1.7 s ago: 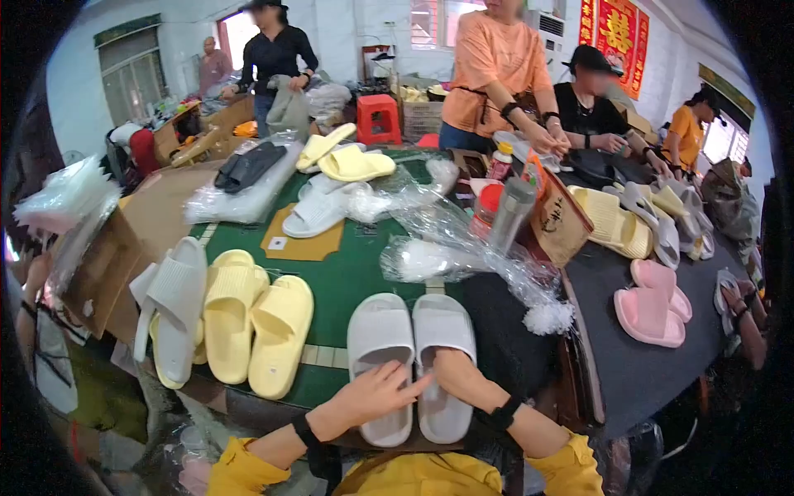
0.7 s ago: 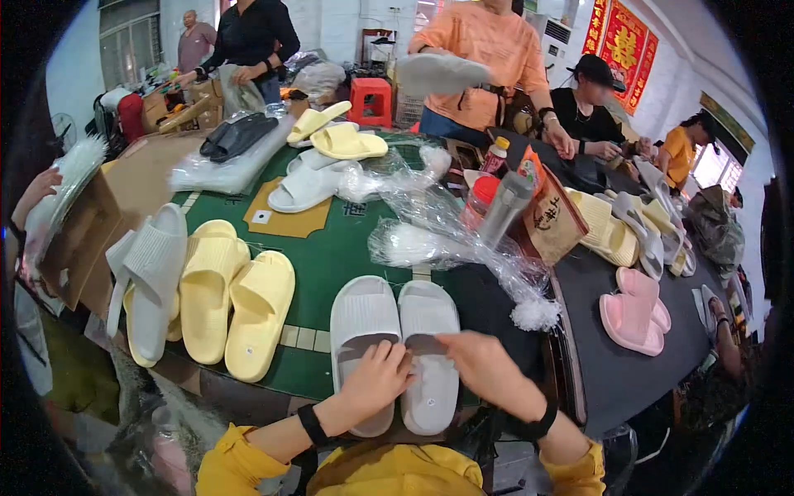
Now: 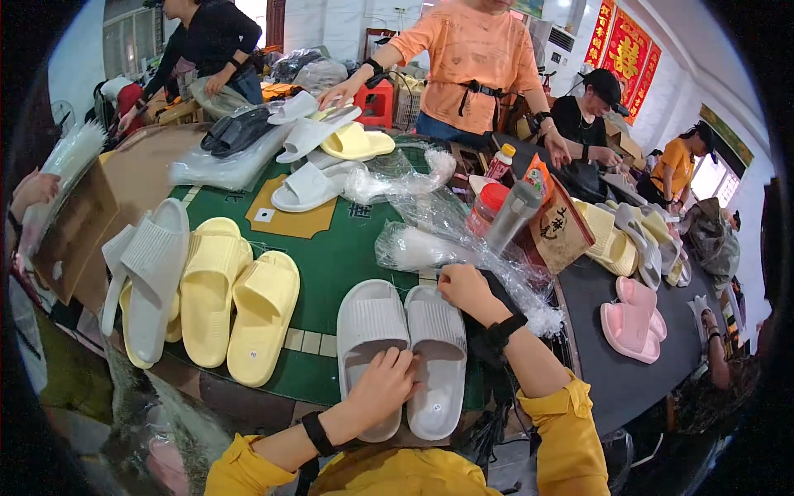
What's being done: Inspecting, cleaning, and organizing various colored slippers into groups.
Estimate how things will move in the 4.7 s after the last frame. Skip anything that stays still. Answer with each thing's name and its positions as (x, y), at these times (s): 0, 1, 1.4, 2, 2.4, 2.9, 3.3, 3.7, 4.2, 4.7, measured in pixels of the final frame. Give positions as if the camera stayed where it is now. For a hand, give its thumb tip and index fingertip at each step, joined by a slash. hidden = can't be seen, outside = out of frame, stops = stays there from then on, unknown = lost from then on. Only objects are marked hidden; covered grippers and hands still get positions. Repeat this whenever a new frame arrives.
thin plastic loop fastener: (429, 279) (394, 284) (403, 277) (404, 281) (401, 286) (401, 288) (390, 285) (390, 288) hidden hidden
left hand: (415, 387)/(411, 364) (422, 389)/(420, 359) (405, 364)/(417, 339) (400, 283)/(403, 285) (395, 287)/(395, 287) (396, 290)/(396, 291) (391, 290)/(391, 292) (385, 289)/(383, 293) (384, 396)/(391, 362) (403, 389)/(410, 357)
right hand: (444, 283)/(447, 284) (395, 282)/(396, 284) (407, 274)/(408, 269) (415, 277)/(407, 274) (413, 282)/(409, 279) (407, 287)/(404, 281) (397, 287)/(395, 285) (395, 285)/(396, 284) (435, 299)/(430, 289) (664, 320)/(666, 312)

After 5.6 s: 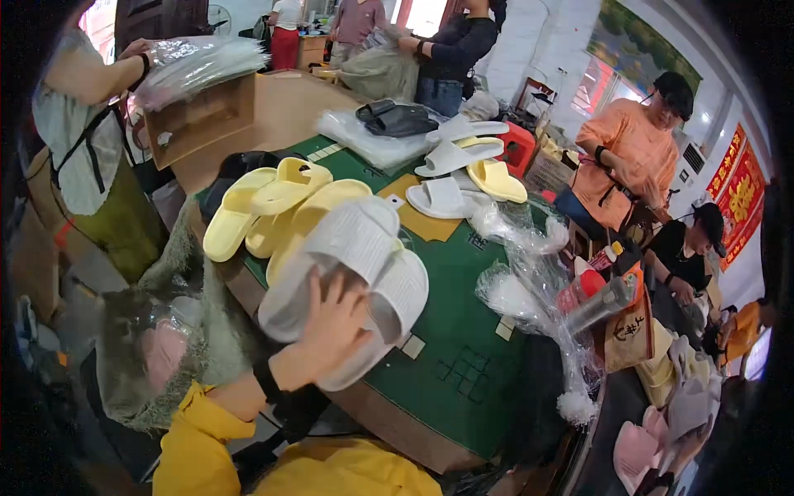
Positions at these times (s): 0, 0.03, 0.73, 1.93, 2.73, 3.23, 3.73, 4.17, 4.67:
light gray slipper: (330, 265) (327, 260) (324, 213) (293, 166) (293, 166) (293, 166) (293, 166) hidden hidden
light gray slipper: (382, 315) (383, 310) (374, 255) (328, 172) (328, 172) (328, 172) (328, 172) hidden hidden
light gray slipper: hidden hidden (582, 474) (411, 378) (425, 360) (424, 361) (423, 361) (436, 361) (436, 361)
light gray slipper: hidden hidden (643, 415) (456, 369) (474, 394) stops
thin plastic loop fastener: hidden hidden hidden hidden (593, 432) hidden hidden hidden (524, 492)
left hand: (375, 340)/(377, 307) (367, 334)/(369, 299) (351, 267)/(352, 236) (378, 387)/(394, 343) (399, 388)/(417, 339) (401, 387)/(418, 339) (398, 385)/(416, 340) (424, 435)/(443, 416) (414, 453)/(425, 446)
right hand: (690, 410)/(710, 403) (691, 411)/(711, 403) (616, 471)/(650, 442) (457, 412)/(474, 388) (599, 441)/(595, 447) unknown

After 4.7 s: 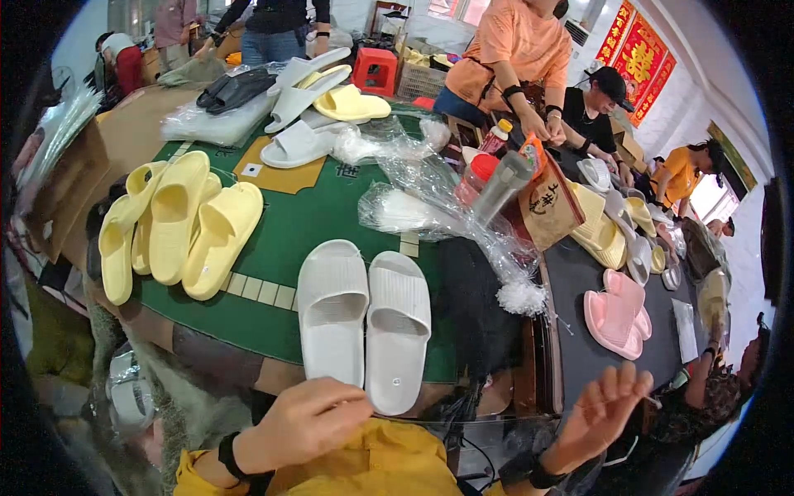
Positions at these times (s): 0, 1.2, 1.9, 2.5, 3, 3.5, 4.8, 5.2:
light gray slipper: (333, 317) (325, 318) (334, 332) (335, 335) (337, 333) (335, 346) stops
light gray slipper: (397, 330) (391, 326) (389, 353) stops
thin plastic loop fastener: (496, 419) (364, 327) (409, 308) (378, 254) (354, 255) (355, 265) (363, 273) (363, 275)
left hand: (361, 420)/(365, 409) (371, 350)/(348, 295) (375, 347)/(354, 320) (381, 351)/(357, 332) (379, 358)/(359, 334) (346, 276)/(352, 262) (357, 275)/(357, 276) (358, 277)/(359, 276)
right hand: (637, 384)/(633, 389) (373, 319)/(380, 323) (424, 314)/(415, 303) (389, 251)/(389, 250) (356, 256)/(357, 259) (362, 269)/(360, 269) (375, 270)/(368, 267) (372, 275)/(372, 268)

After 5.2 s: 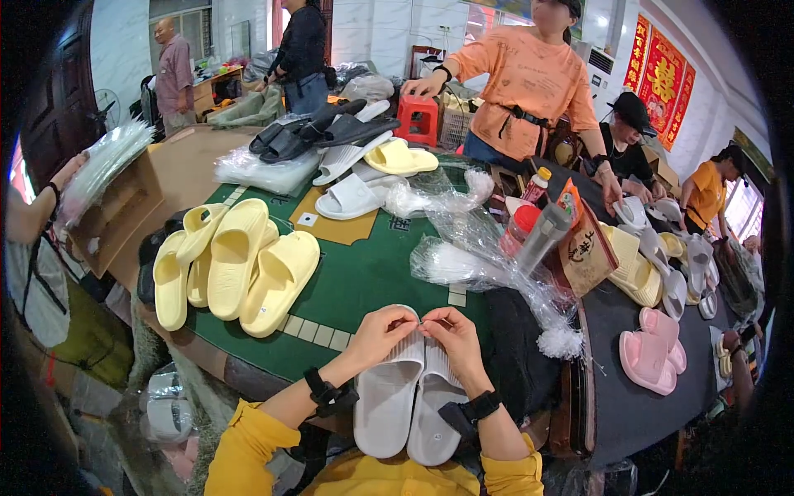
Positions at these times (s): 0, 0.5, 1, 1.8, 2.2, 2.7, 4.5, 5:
light gray slipper: (388, 386) (388, 386) (388, 386) (388, 386) (388, 386) (394, 364) hidden (227, 222)
light gray slipper: (438, 397) (438, 397) (438, 397) (438, 397) (438, 397) (443, 366) hidden hidden
pale yellow slipper: hidden hidden hidden hidden hidden hidden (665, 325) (697, 312)
pale yellow slipper: hidden hidden hidden hidden hidden hidden (692, 310) (682, 332)
thin plastic loop fastener: (419, 324) (418, 324) (422, 326) (424, 322) (427, 316) (435, 314) hidden hidden
left hand: (414, 325)/(415, 324) (414, 326)/(415, 325) (416, 325)/(415, 324) (421, 322)/(418, 320) (420, 318)/(419, 310) (429, 415)/(440, 388) unknown
right hand: (427, 324)/(427, 318) (422, 327)/(424, 322) (426, 326)/(427, 324) (424, 326)/(431, 324) (436, 316)/(442, 315) (450, 309)/(452, 313) (682, 351)/(692, 339) (704, 317)/(704, 316)

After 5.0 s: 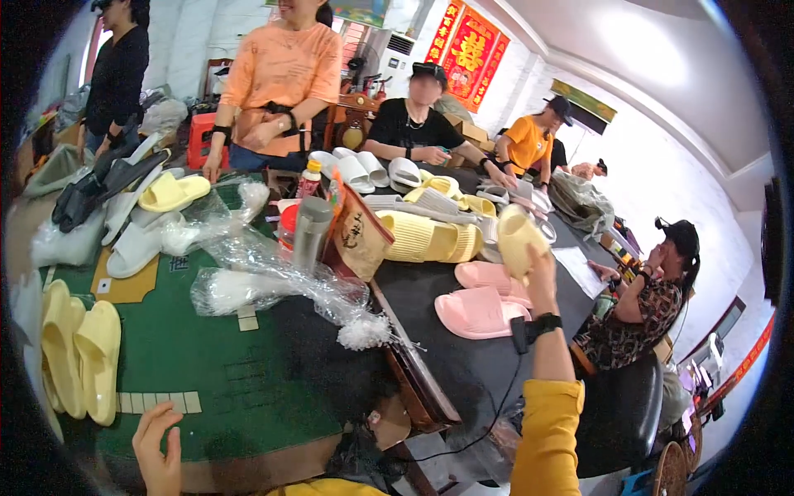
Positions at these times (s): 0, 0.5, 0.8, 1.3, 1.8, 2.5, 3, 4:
pale yellow slipper: (524, 246) (556, 243) (282, 353) (176, 409) (206, 411) (222, 420) (221, 420) (214, 421)
pale yellow slipper: (508, 271) (492, 314) (215, 401) (232, 390) (250, 396) (267, 413) stops
thin plastic loop fastener: hidden hidden hidden hidden hidden (411, 344) (465, 339) (478, 381)
left hand: (172, 427)/(173, 412) (206, 446)/(208, 430) (180, 435)/(177, 412) (181, 434)/(132, 387) (195, 432)/(170, 392) (207, 447)/(184, 405) (206, 448)/(183, 406) (341, 317)/(350, 311)
right hand: (532, 248)/(533, 246) (618, 265)/(589, 241) (312, 355)/(282, 333) (177, 416)/(168, 404) (278, 393)/(273, 356) (426, 348)/(428, 339) (503, 324)/(494, 335) (565, 339)/(548, 354)

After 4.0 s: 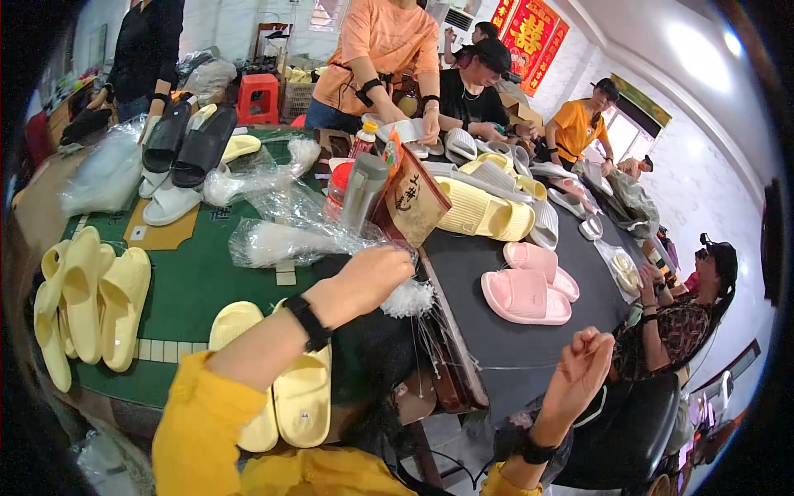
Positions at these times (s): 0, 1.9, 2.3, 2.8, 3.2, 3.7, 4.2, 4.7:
thin plastic loop fastener: (521, 367) (281, 432) (258, 443) (274, 395) (287, 365) (302, 329) (316, 299) (288, 280)
left hand: (395, 281)/(403, 277) (218, 397)/(230, 389) (216, 417)/(214, 409) (256, 416)/(249, 407) (302, 407)/(261, 369) (300, 386)/(267, 362) stops
right hand: (612, 337)/(593, 350) (316, 446)/(302, 430) (309, 457)/(289, 449) (313, 399)/(299, 390) (300, 381)/(292, 365) (324, 384)/(304, 356) (335, 311)/(335, 308) (303, 287)/(303, 283)

